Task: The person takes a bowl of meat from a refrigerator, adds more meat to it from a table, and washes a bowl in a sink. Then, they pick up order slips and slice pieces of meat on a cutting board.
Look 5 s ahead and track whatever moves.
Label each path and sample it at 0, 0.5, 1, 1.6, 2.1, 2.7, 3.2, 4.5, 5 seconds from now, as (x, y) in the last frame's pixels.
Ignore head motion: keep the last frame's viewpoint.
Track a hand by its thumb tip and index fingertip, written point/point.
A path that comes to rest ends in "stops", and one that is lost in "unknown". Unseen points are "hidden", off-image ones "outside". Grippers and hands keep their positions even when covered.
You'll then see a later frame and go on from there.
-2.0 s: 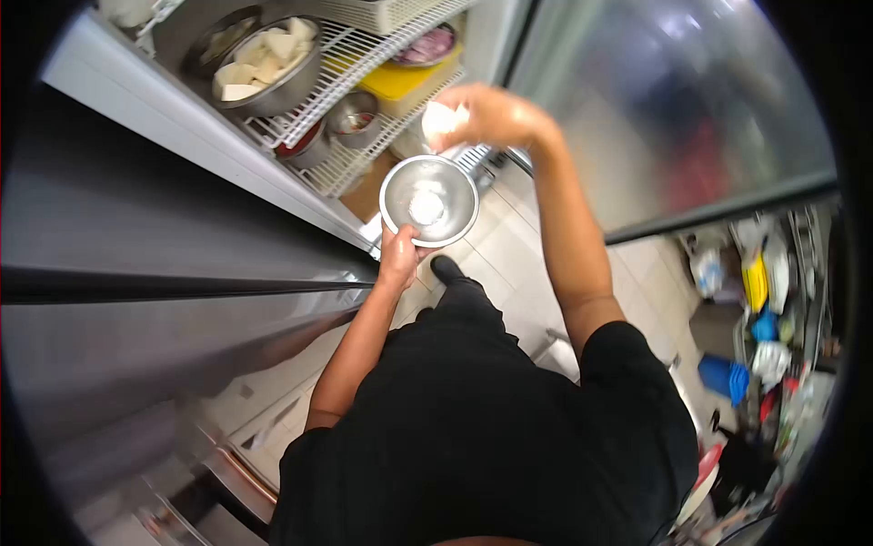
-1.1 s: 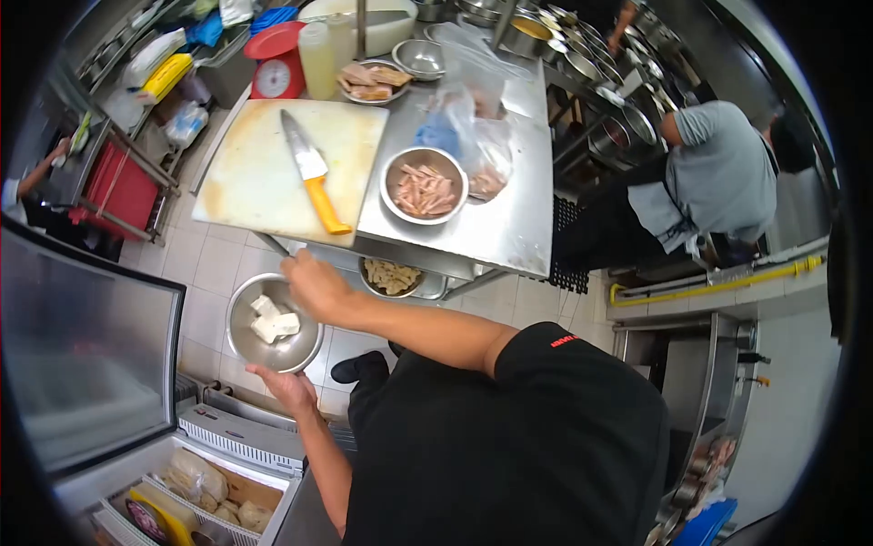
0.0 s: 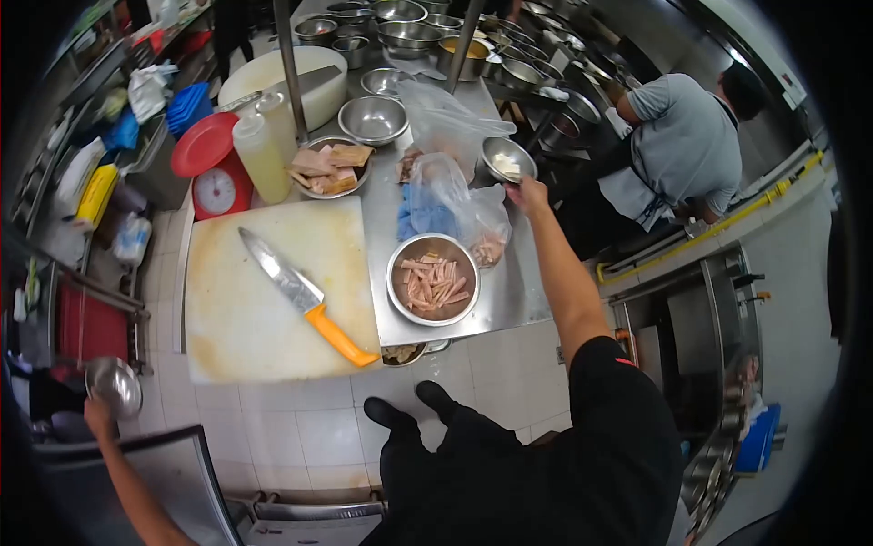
small steel bowl: (509, 160) (487, 141) (466, 123) (466, 123) hidden hidden hidden hidden hidden
small steel bowl: (113, 388) (129, 420) (214, 446) outside outside (470, 533) (526, 506) (683, 449) (726, 438)
white tofu pieces: (506, 164) (516, 146) (531, 117) hidden hidden hidden hidden hidden hidden
glass refrigerator door: (143, 489) (158, 482) (272, 469) hidden hidden hidden hidden hidden hidden
left hand: (95, 391)/(92, 398) (108, 426)/(106, 429) (174, 457)/(156, 450) outside outside (489, 530)/(483, 527) (539, 494)/(527, 487) (687, 438)/(678, 443) (735, 430)/(726, 429)
right hand: (520, 177)/(511, 177) (536, 152)/(536, 160) (545, 207)/(559, 225) (285, 526)/(289, 518) outside outside unknown

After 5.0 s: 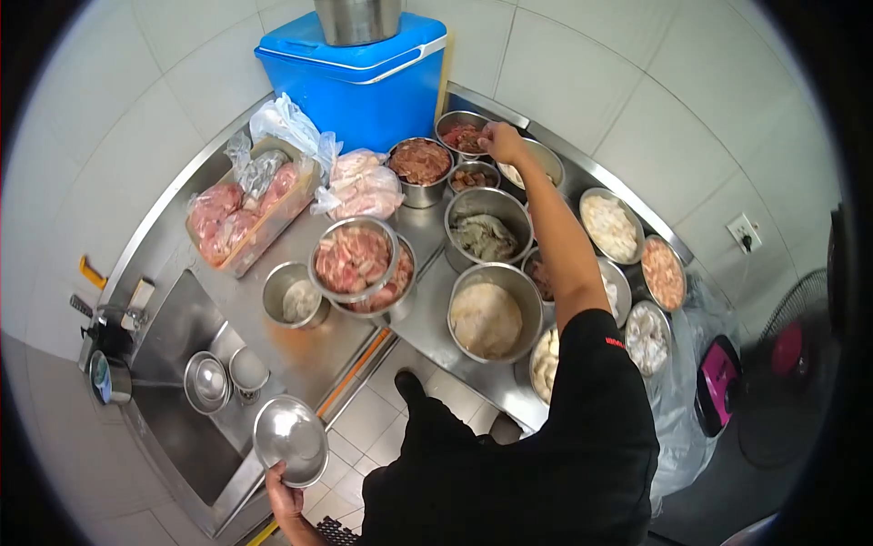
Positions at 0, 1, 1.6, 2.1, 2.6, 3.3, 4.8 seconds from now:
small steel bowl: (291, 440) (254, 324) (280, 209) (390, 146) (403, 145) (370, 163) (224, 417)
handful of raw red meat slices: (467, 138) (470, 136) (471, 135) (475, 113) (406, 144) (372, 167) (226, 423)
left hand: (279, 462)/(283, 451) (233, 339)/(240, 336) (252, 229)/(264, 231) (363, 151)/(374, 158) (380, 153)/(390, 160) (346, 177)/(354, 178) (221, 447)/(217, 423)
right hand: (478, 145)/(486, 137) (473, 143)/(474, 134) (468, 136)/(470, 127) (471, 113)/(471, 113) (408, 133)/(402, 129) (390, 139)/(376, 134) (221, 411)/(213, 408)

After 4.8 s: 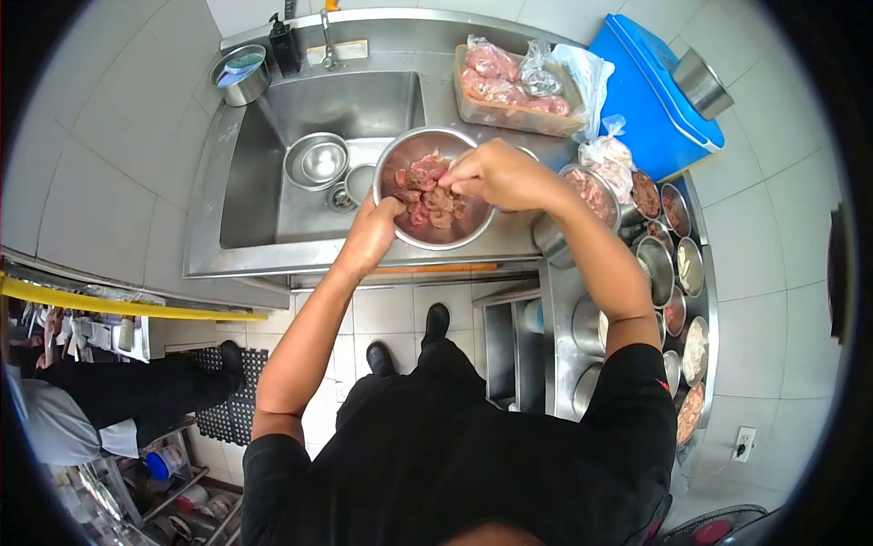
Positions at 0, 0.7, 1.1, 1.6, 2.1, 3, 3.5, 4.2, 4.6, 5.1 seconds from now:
small steel bowl: (435, 187) (409, 174) (383, 176) (384, 189) (368, 220) (344, 255) (252, 344) (249, 355) (271, 324) (295, 307)
handful of raw red meat slices: (430, 192) (415, 181) (389, 181) (389, 194) (372, 223) (347, 270) (251, 358) (249, 365) (279, 330) (304, 310)
left hand: (399, 204)/(408, 185) (393, 177)/(393, 177) (362, 184)/(364, 183) (360, 202)/(366, 203) (350, 234)/(357, 232) (318, 273)/(313, 247) (247, 371)/(231, 353) (236, 383)/(232, 367) (250, 355)/(262, 340) (278, 328)/(282, 315)
right hand: (465, 180)/(453, 171) (679, 215)/(680, 216) (665, 207)/(665, 204) (682, 232)/(684, 226) (687, 219)/(686, 218) (353, 248)/(335, 250) (241, 339)/(235, 341) (245, 351)/(234, 350) (239, 307)/(232, 299) (796, 225)/(790, 210)

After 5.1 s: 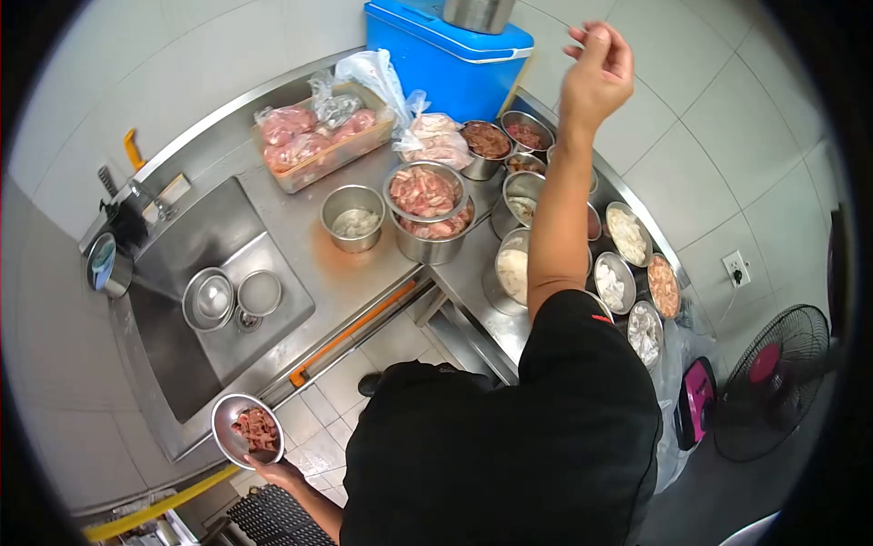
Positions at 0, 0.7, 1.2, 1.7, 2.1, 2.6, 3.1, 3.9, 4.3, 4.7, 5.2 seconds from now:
small steel bowl: (247, 430) (290, 424) (301, 426) (341, 445) (383, 444) (423, 485) outside outside outside (418, 545) outside
handful of raw red meat slices: (255, 429) (296, 426) (307, 421) (341, 440) (380, 440) (419, 482) outside outside outside (417, 543) outside
handful of white starch: hidden hidden hidden hidden hidden hidden outside outside outside (423, 544) outside
left hand: (242, 455)/(244, 443) (286, 450)/(277, 437) (317, 436)/(315, 433) (353, 436)/(355, 440) (384, 428)/(386, 433) (419, 460)/(424, 461) (469, 525)/(473, 526) outside outside (425, 532)/(434, 536) outside
right hand: (581, 26)/(567, 22) (245, 31)/(241, 26) (201, 373)/(199, 383) (307, 463)/(303, 465) outside outside outside outside outside outside outside

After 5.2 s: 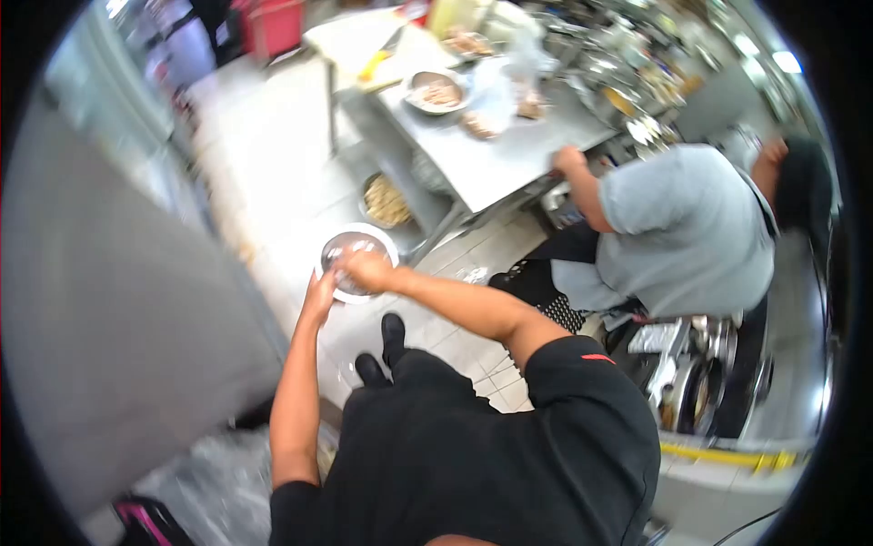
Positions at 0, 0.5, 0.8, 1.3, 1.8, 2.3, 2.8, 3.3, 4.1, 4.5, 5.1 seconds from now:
small steel bowl: (359, 262) (406, 214) (467, 186) (524, 130) stops
handful of raw red meat slices: (352, 262) (398, 219) (465, 189) (521, 132) stops
handful of white starch: (365, 242) (381, 218) (459, 190) hidden hidden hidden hidden hidden hidden hidden hidden
left hand: (334, 267)/(340, 264) (392, 212)/(400, 217) (468, 181)/(478, 186) (509, 159)/(512, 170) (511, 387)/(506, 383) outside outside outside (613, 531)/(616, 530) (551, 473)/(548, 467) (436, 379)/(432, 367)
right hand: (349, 276)/(337, 270) (430, 214)/(415, 200) (529, 171)/(529, 161) (566, 336)/(564, 333) (590, 459)/(586, 465) outside outside outside outside outside (546, 412)/(542, 415)

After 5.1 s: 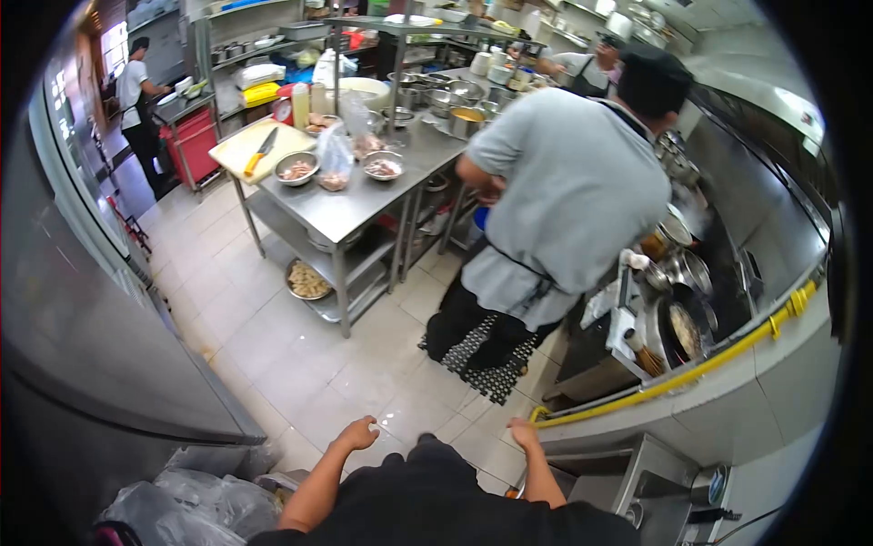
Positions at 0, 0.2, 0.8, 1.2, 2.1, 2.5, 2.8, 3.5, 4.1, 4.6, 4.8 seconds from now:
left hand: (377, 434)/(372, 424) (333, 406)/(334, 409) (209, 300)/(211, 311) (203, 264)/(199, 263) (177, 173)/(181, 172) (216, 148)/(221, 151) (238, 129)/(249, 125) (301, 106)/(308, 105) (385, 81)/(389, 81) (406, 72)/(409, 74) (407, 75)/(410, 77)
right hand: (510, 424)/(508, 428) (436, 403)/(443, 418) (329, 304)/(339, 314) (295, 280)/(300, 299) (219, 243)/(219, 248) (200, 210)/(198, 218) (241, 164)/(244, 169) (336, 71)/(340, 73) (429, 71)/(433, 72) (439, 87)/(441, 87) (440, 83)/(443, 82)

